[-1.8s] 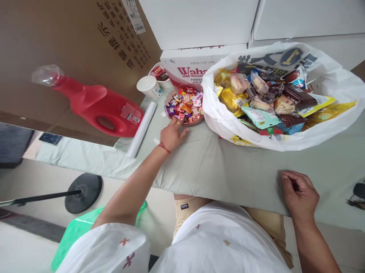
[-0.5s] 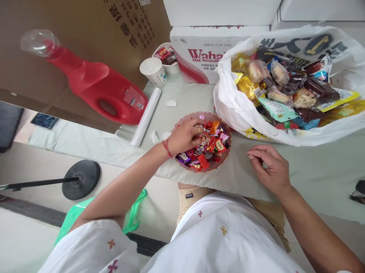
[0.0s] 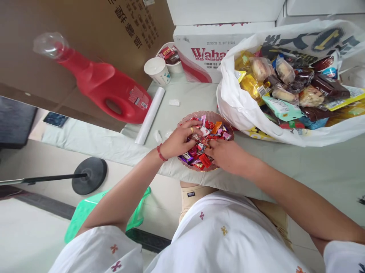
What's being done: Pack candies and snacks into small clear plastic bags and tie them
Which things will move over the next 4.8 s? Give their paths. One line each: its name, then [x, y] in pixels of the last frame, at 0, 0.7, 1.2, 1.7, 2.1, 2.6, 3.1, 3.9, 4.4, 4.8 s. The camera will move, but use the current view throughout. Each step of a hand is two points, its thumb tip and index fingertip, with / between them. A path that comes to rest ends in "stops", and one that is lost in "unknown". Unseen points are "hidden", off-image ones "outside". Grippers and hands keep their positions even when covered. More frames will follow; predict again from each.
left hand: [194, 140]/[202, 138] [208, 152]/[210, 151] [208, 154]/[210, 149] unknown
right hand: [213, 157]/[210, 155] [296, 108]/[292, 95] [239, 129]/[232, 128] unknown

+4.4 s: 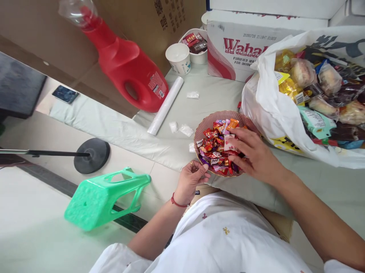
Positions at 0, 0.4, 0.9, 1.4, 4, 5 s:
pink bowl of wrapped candies: [227, 144] [227, 143] [227, 143] [224, 142] [69, 230] [69, 230]
small brown stick: hidden hidden hidden hidden [277, 169] [263, 153]
left hand: [210, 164]/[202, 170] [210, 164]/[203, 169] [247, 216]/[253, 206] [197, 163]/[193, 159] unknown
right hand: [234, 155]/[227, 141] [208, 146]/[214, 131] [255, 180]/[228, 177] [245, 141]/[242, 137] [280, 177]/[279, 171] [269, 162]/[268, 156]

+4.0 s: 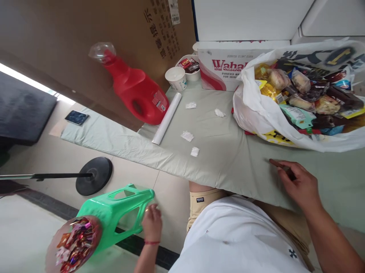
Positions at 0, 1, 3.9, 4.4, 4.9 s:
small brown stick: [275, 163] [260, 150] [253, 158] stops
right hand: [277, 169]/[276, 164] [266, 156]/[263, 152] unknown

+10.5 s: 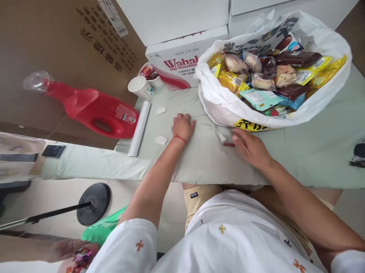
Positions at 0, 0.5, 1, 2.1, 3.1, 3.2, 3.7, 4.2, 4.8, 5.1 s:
small clear plastic bag: [196, 134] [214, 155] [222, 156] [229, 162] [224, 152] [226, 152] [227, 156] [234, 159] [233, 161] [213, 160]
left hand: [192, 121]/[190, 117] [218, 156]/[214, 152] [224, 155]/[219, 157] [226, 162]/[223, 158] [215, 150]/[215, 157] [217, 151]/[217, 157] [229, 163]/[223, 155] [226, 162]/[226, 163] [214, 167]/[214, 169] [198, 164]/[199, 166]
right hand: [233, 138]/[232, 131] [241, 150]/[237, 146] [232, 158]/[233, 158] [234, 157]/[233, 160] [239, 154]/[237, 152] [237, 153]/[233, 152] [235, 155]/[234, 156] [231, 165]/[233, 153] [250, 152]/[248, 152] [255, 141]/[255, 140]

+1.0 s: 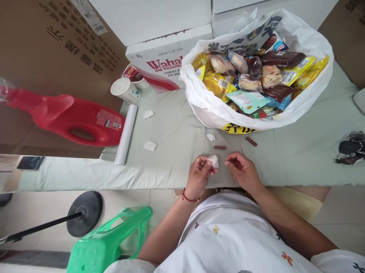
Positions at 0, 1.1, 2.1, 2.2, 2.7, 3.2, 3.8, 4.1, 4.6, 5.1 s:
small clear plastic bag: [213, 162] [219, 168] [214, 157] [216, 157] [218, 161] [224, 164] [223, 165] [204, 165] [201, 164] [200, 162]
small brown stick: [251, 141] [251, 141] [251, 141] [251, 141] [251, 141] [251, 141] [251, 141] [247, 140] [221, 150] [215, 151]
left hand: [213, 161]/[209, 162] [216, 168]/[213, 164] [204, 156]/[205, 163] [205, 158]/[207, 163] [219, 169]/[213, 161] [216, 168]/[215, 170] [203, 174]/[204, 175] [189, 171]/[189, 173] [186, 171]/[186, 170] [182, 166]/[181, 165]
right hand: [222, 163]/[223, 162] [224, 163]/[224, 165] [228, 159]/[227, 156] [226, 158]/[224, 156] [224, 161]/[224, 160] [220, 172]/[223, 158] [240, 156]/[239, 155] [245, 144]/[246, 142] [222, 154]/[220, 152] [209, 161]/[209, 145]

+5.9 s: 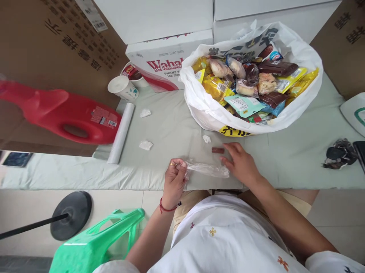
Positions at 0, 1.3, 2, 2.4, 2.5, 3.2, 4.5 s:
small clear plastic bag: [208, 169] [207, 173] [182, 180] [177, 178] [190, 170] [220, 178] [221, 164]
small brown stick: [218, 151] [202, 158] [147, 152] [127, 150] stops
small brown stick: [218, 149] [202, 155] [148, 148] [129, 146] stops
left hand: [186, 162]/[182, 165] [185, 171]/[185, 173] [167, 181]/[168, 184] [162, 172]/[163, 172] [164, 166]/[165, 167] [204, 160]/[200, 163] [209, 150]/[213, 156]
right hand: [224, 157]/[222, 149] [204, 157]/[205, 153] [114, 146]/[127, 142] [185, 185]/[177, 169] [202, 177]/[198, 171] [230, 162]/[225, 156] [233, 140]/[232, 145]

